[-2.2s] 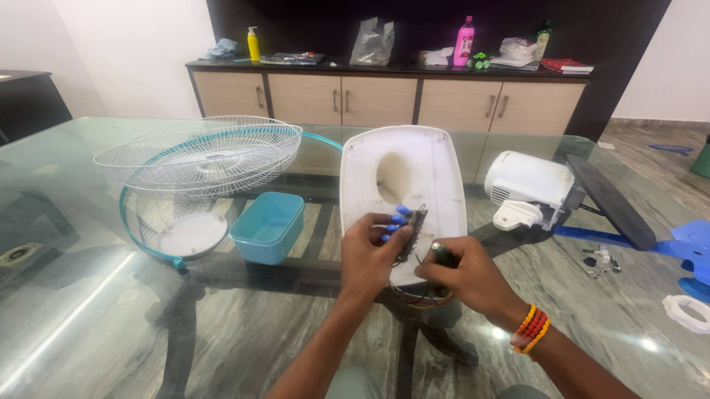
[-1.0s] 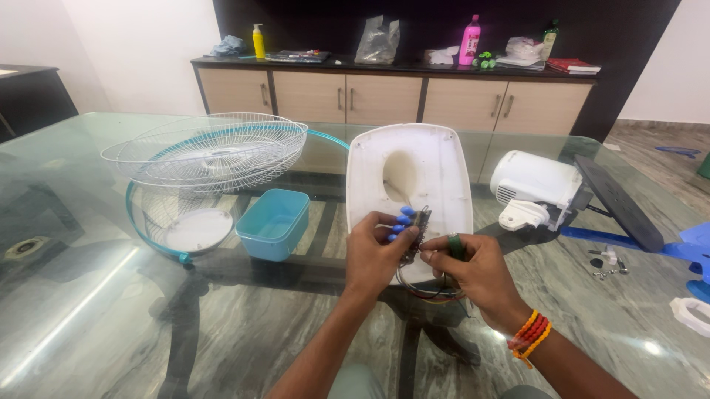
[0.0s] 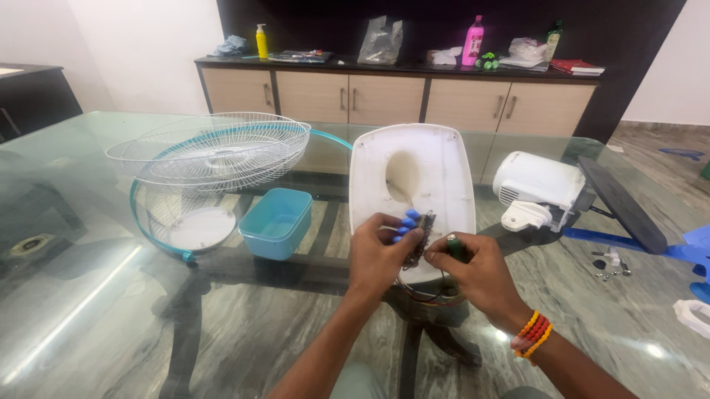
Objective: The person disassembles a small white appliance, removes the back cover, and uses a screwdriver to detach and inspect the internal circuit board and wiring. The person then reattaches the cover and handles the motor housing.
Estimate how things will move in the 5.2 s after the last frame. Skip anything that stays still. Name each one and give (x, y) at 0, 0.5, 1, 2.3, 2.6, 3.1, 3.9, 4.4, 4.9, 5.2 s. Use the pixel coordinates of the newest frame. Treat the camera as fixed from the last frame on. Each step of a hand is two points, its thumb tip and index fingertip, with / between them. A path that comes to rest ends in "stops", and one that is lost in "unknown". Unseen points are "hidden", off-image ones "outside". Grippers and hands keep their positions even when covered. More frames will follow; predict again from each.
switch board with blue buttons: (418, 235) (416, 226) (422, 219) (435, 222) (442, 221) (440, 217) (425, 213) stops
green-handled screwdriver: (456, 249) (461, 247) (462, 245) (491, 232) (492, 233) (486, 235) (487, 232) (488, 233) (499, 230) (496, 230)
wire harness with black capacitor: (415, 292) (408, 295) (406, 293) (393, 276) stops
left hand: (418, 230)/(407, 227) (415, 222)/(409, 217) (413, 222)/(414, 211) (419, 237)/(412, 212) (417, 236)/(413, 207) (413, 228)/(410, 203) (397, 208)/(400, 208) (409, 221)/(402, 211) stops
right hand: (431, 256)/(428, 258) (435, 254)/(431, 257) (437, 251)/(436, 255) (469, 225)/(459, 223) (471, 230)/(461, 218) (465, 234)/(457, 235) (460, 226)/(448, 229) (464, 219)/(458, 234) (474, 215)/(465, 224) (467, 221)/(458, 226)

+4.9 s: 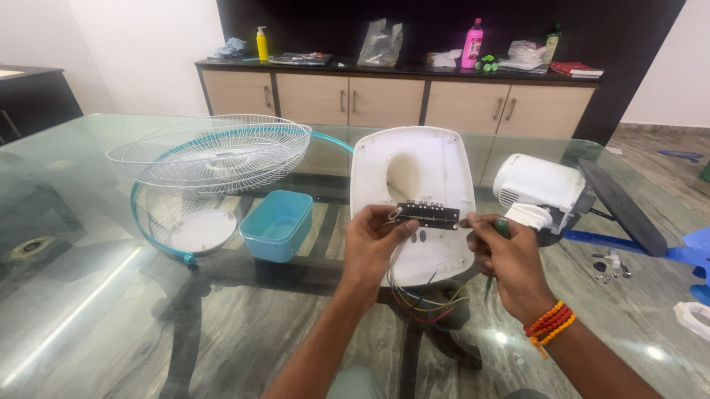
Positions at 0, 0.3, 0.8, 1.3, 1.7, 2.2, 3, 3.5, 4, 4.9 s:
switch board with blue buttons: (429, 215) (428, 215) (431, 219) (432, 219) (432, 219) (452, 209) (463, 206) stops
green-handled screwdriver: (500, 232) (497, 232) (501, 229) (504, 230) (498, 231) (517, 228) (525, 224) (527, 221) stops
left hand: (414, 224)/(403, 214) (414, 223)/(401, 213) (427, 235)/(420, 208) (427, 232)/(424, 219) (427, 233)/(422, 220) (402, 215)/(403, 203) (470, 319)/(484, 321) (484, 302)/(493, 303) (502, 297)/(505, 302) (356, 195)/(341, 192)
right hand: (475, 217)/(466, 226) (468, 223)/(459, 228) (471, 222)/(464, 225) (473, 222)/(466, 223) (472, 219)/(462, 224) (492, 216)/(485, 218) (503, 212)/(495, 213) (504, 210)/(497, 209) (501, 210)/(495, 210) (505, 207)/(501, 212)

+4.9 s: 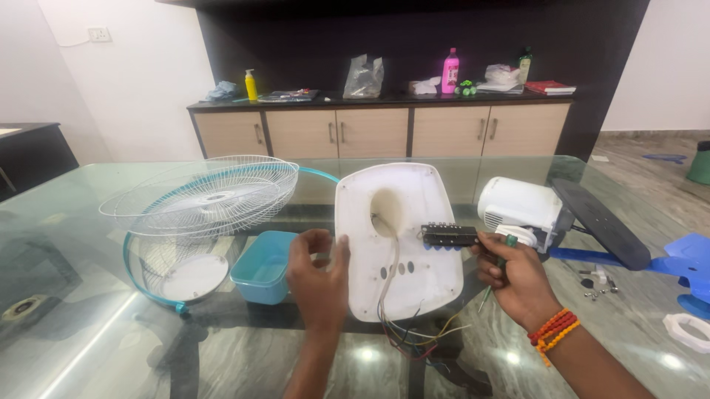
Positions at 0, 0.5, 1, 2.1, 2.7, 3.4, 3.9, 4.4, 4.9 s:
white plastic fan base: (399, 242) (390, 252) (396, 259) (401, 254) (386, 253) (388, 254) (381, 255) stops
switch board with blue buttons: (448, 236) (475, 246) (498, 275) (449, 310) stops
green-handled screwdriver: (509, 245) (516, 245) (523, 255) (422, 262) (436, 248) (549, 220) (518, 233) (493, 246) (495, 251)
wire harness with black capacitor: (385, 288) (385, 288) (385, 288) (375, 293) (404, 279) (512, 219) (482, 234) (440, 251) (407, 292)
left hand: (341, 238)/(327, 236) (348, 267)/(348, 257) (351, 269)/(351, 257) (355, 268)/(357, 257) (346, 264)/(348, 258) (346, 260)/(325, 241) (351, 257)/(332, 230) (360, 253)/(342, 228) (367, 258)/(348, 238)
right hand: (486, 236)/(483, 240) (499, 231)/(498, 236) (502, 247)/(502, 260) (394, 257)/(409, 281) (410, 250)/(408, 264) (526, 217)/(514, 226) (502, 230)/(494, 247) (473, 246)/(464, 262) (465, 257)/(464, 268)

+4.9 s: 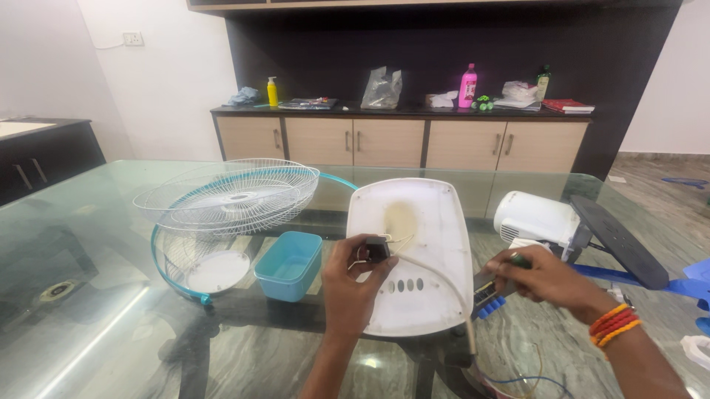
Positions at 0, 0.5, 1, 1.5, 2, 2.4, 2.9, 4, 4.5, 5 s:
green-handled screwdriver: (519, 262) (489, 261) (474, 273) (475, 271) (474, 272) (473, 271) (491, 260) (474, 263) (476, 260) (478, 254)
wire harness with black capacitor: (449, 284) (451, 314) (462, 313) (457, 321) (452, 327) (440, 332) (439, 336) (446, 331) (443, 332) (446, 311)
left hand: (393, 259)/(376, 238) (425, 280)/(404, 272) (430, 292)/(428, 281) (417, 287)/(423, 288) (431, 294)/(430, 288) (419, 281)/(420, 282) (419, 284)/(417, 282) (426, 290)/(422, 280) (422, 281)/(419, 273) (405, 267)/(403, 273)
right hand: (489, 265)/(486, 277) (451, 265)/(448, 244) (439, 280)/(438, 283) (445, 276)/(442, 287) (448, 267)/(441, 293) (443, 274)/(437, 279) (461, 261)/(452, 263) (456, 277)/(442, 266) (462, 269)/(448, 263) (467, 259)/(449, 250)

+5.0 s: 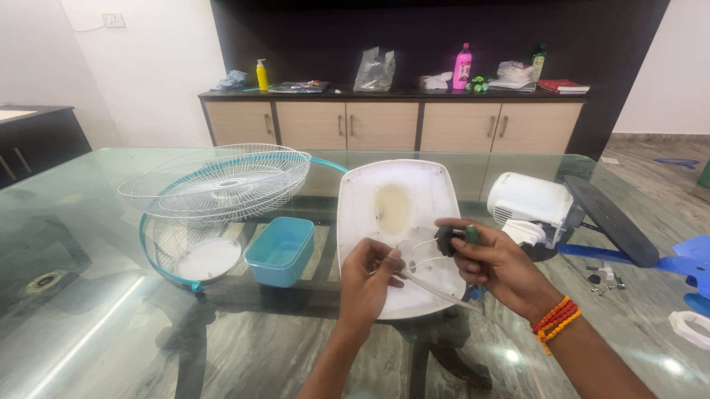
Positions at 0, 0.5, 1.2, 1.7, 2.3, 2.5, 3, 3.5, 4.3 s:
green-handled screwdriver: (472, 236) (469, 239) (469, 238) (469, 237) (473, 236) (477, 235) (484, 231) (524, 220) (549, 276)
wire harness with black capacitor: (439, 294) (439, 301) (444, 296) (444, 295) (444, 300) (443, 292) (398, 295) (428, 269) (441, 276)
left hand: (397, 251)/(395, 257) (388, 266)/(399, 246) (386, 245)/(394, 252) (380, 240)/(391, 248) (373, 232)/(401, 237) (397, 262)/(405, 227) (406, 257)/(406, 242) (424, 271)/(438, 281) (446, 313)/(447, 284)
right hand: (460, 241)/(443, 232) (455, 243)/(444, 240) (457, 241)/(447, 241) (456, 242)/(450, 246) (461, 235)/(456, 243) (465, 232)/(458, 238) (469, 224)/(458, 227) (507, 208)/(502, 214) (545, 236)/(542, 236)

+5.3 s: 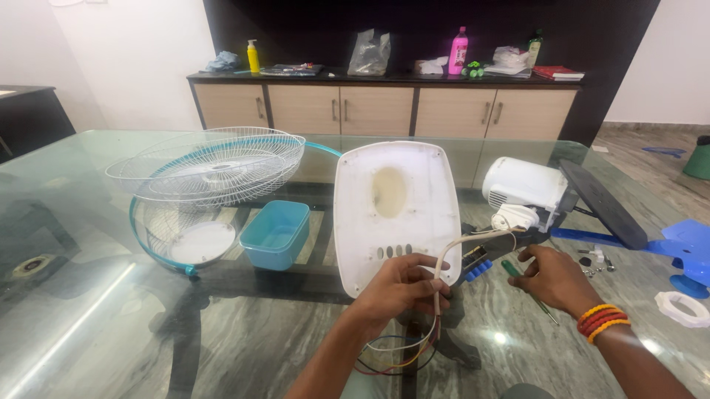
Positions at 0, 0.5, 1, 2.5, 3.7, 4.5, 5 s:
white plastic fan base: (397, 219) (397, 219) (397, 219) (372, 192) (349, 189) stops
wire harness with black capacitor: (442, 257) (483, 270) (511, 270) (451, 260) (419, 206) stops
black base cover plate: (603, 203) (603, 203) (603, 203) (603, 203) (665, 173) (665, 248) (681, 250)
left hand: (438, 281)/(446, 269) (466, 313)/(478, 296) (365, 236)/(339, 212) (436, 235)/(408, 177) (430, 264)/(418, 249) (425, 267)/(416, 248) (423, 258)/(420, 238)
right hand: (514, 280)/(524, 261) (503, 239)/(491, 270) (513, 241)/(495, 255) (438, 202)/(442, 233) outside/(709, 192) (670, 290)/(678, 262) (562, 231)/(577, 217)

